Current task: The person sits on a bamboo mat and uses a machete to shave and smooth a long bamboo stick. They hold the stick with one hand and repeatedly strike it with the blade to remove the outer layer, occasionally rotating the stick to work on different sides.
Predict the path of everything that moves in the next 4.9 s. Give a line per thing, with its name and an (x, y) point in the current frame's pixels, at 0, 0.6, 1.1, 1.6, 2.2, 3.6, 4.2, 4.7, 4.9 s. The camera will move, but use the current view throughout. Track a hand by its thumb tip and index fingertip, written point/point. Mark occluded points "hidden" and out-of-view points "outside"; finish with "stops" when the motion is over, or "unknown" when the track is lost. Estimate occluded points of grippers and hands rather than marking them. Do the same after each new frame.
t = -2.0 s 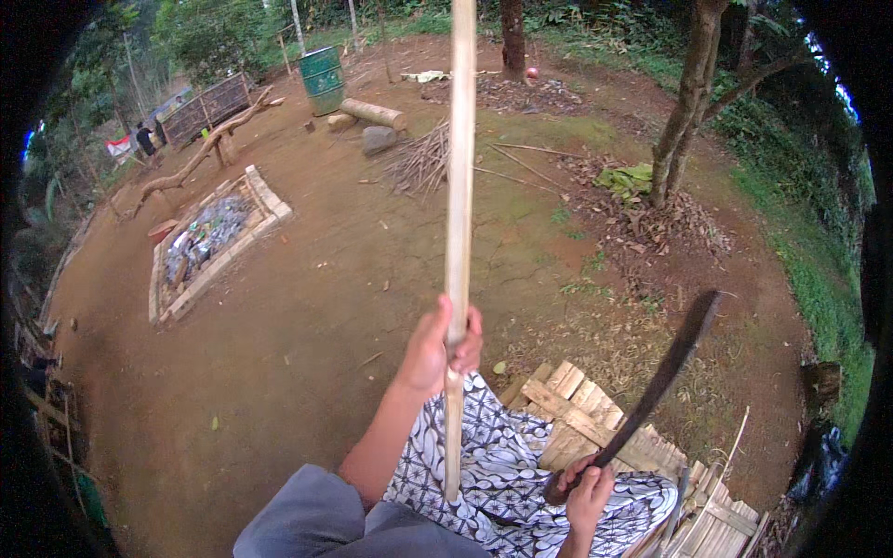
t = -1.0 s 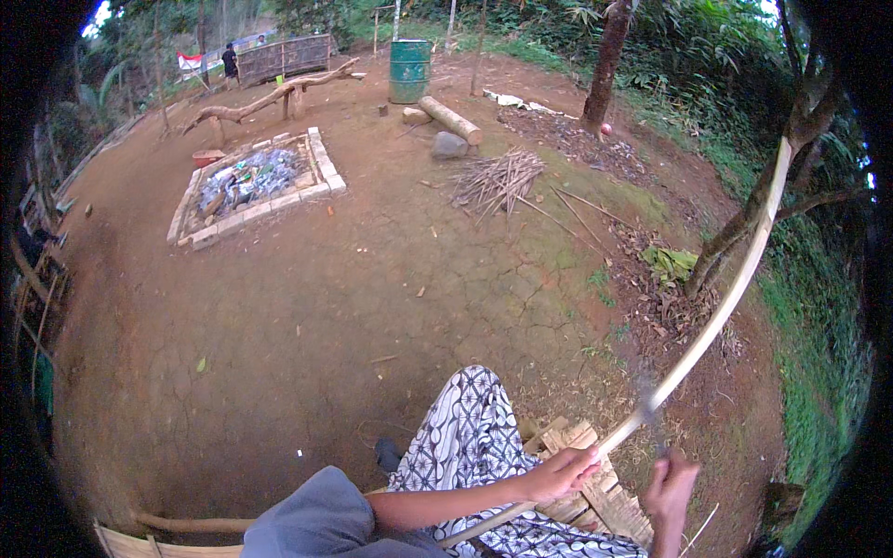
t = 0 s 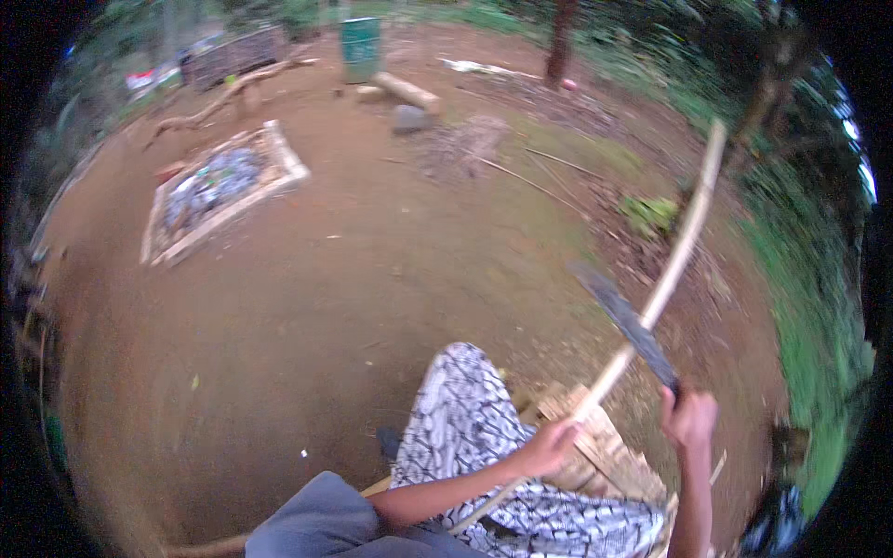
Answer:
long pale bamboo stick: (631, 347) (640, 330) (673, 340) (726, 338) (676, 334) (689, 335) (709, 350) (706, 351) (701, 357)
machete with dark handle: (638, 339) (639, 339) (725, 278) hidden (595, 429) (719, 299) (678, 352) (763, 305) (633, 444)
left hand: (579, 430)/(578, 437) (573, 437)/(559, 454) (575, 453)/(563, 470) (592, 474)/(576, 489) (581, 430)/(566, 466) (586, 440)/(562, 473) (596, 451)/(572, 481) (602, 451)/(579, 481) (600, 449)/(580, 477)
right hand: (663, 392)/(671, 399) (682, 374)/(694, 375) (730, 344)/(740, 360) unknown

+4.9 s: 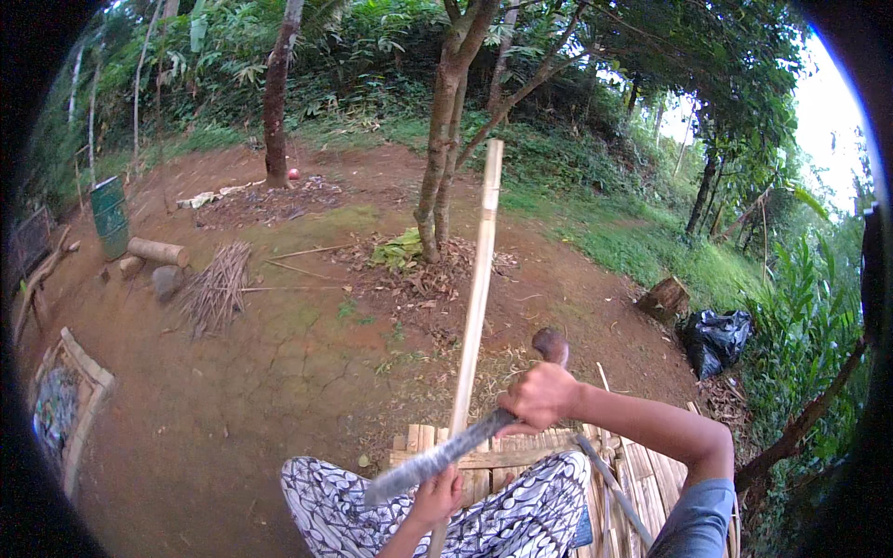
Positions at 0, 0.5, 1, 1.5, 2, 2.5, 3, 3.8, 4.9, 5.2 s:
long pale bamboo stick: (472, 342) (472, 337) (487, 330) (412, 345) (455, 369) (470, 375) (442, 349) (469, 359) (480, 336) (456, 334)
machete with dark handle: (467, 441) (459, 428) (515, 243) (452, 422) (469, 328) (512, 260) (430, 450) (501, 263) (471, 357) (530, 262)
left hand: (449, 462)/(458, 491) (452, 469)/(459, 491) (454, 467)/(461, 492) (404, 461)/(416, 492) (430, 457)/(440, 489) (444, 459)/(452, 491) (417, 464)/(425, 495) (443, 462)/(447, 495) (445, 466)/(446, 498) (433, 471)/(435, 505)
right hand: (506, 422)/(519, 397) (511, 410)/(525, 391) (550, 276)/(566, 284) (495, 430)/(514, 405) (504, 360)/(524, 356) (527, 307)/(552, 327) (481, 421)/(505, 401) (538, 289)/(559, 297) (520, 371)/(545, 359) (562, 301)/(581, 290)

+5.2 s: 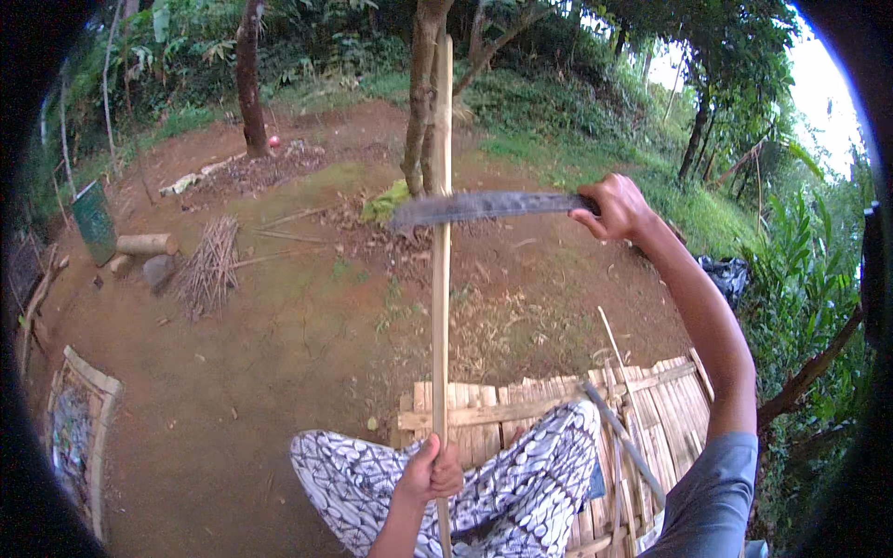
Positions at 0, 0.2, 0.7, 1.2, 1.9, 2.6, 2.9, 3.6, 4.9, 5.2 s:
long pale bamboo stick: (441, 286) (438, 287) (535, 296) (499, 294) (517, 308) (529, 306) (522, 293) (557, 311) (576, 293) (501, 312)
machete with dark handle: (516, 204) (454, 308) (567, 86) (499, 302) (568, 166) (548, 222) (514, 341) (559, 268) (641, 113) (668, 219)
left hand: (432, 435)/(438, 471) (426, 429)/(433, 463) (485, 430)/(485, 463) (459, 426)/(460, 460) (480, 424)/(478, 456) (483, 423)/(480, 453) (477, 427)/(473, 458) (502, 429)/(498, 459) (494, 454)/(492, 490) (460, 425)/(468, 459)
right hand: (553, 245)/(572, 232) (509, 323)/(534, 308) (589, 137)/(607, 166) (550, 285)/(568, 272) (582, 188)/(602, 197) (572, 239)/(604, 234) (561, 312)/(574, 284) (605, 262)/(619, 250) (662, 141)/(680, 169) (668, 226)/(678, 252)

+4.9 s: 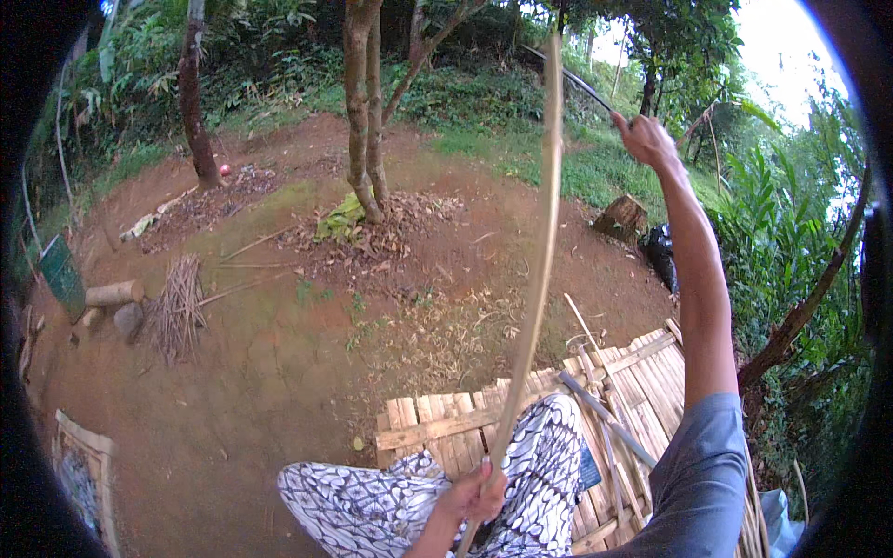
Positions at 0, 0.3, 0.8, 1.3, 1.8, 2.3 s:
long pale bamboo stick: (540, 290) (465, 320) (403, 356) (476, 369) (499, 365) (510, 357)
machete with dark handle: (589, 92) (631, 197) (516, 422) (501, 449) (558, 389) (550, 322)
left hand: (478, 464)/(482, 499) (441, 439)/(454, 471) (402, 432)/(418, 459) (461, 428)/(474, 456) (487, 442)/(493, 457) (507, 450)/(508, 456)
right hand: (614, 118)/(637, 144) (632, 205)/(645, 229) (544, 449)/(562, 450) (532, 466)/(546, 453) (570, 445)/(570, 455) (586, 378)/(585, 388)

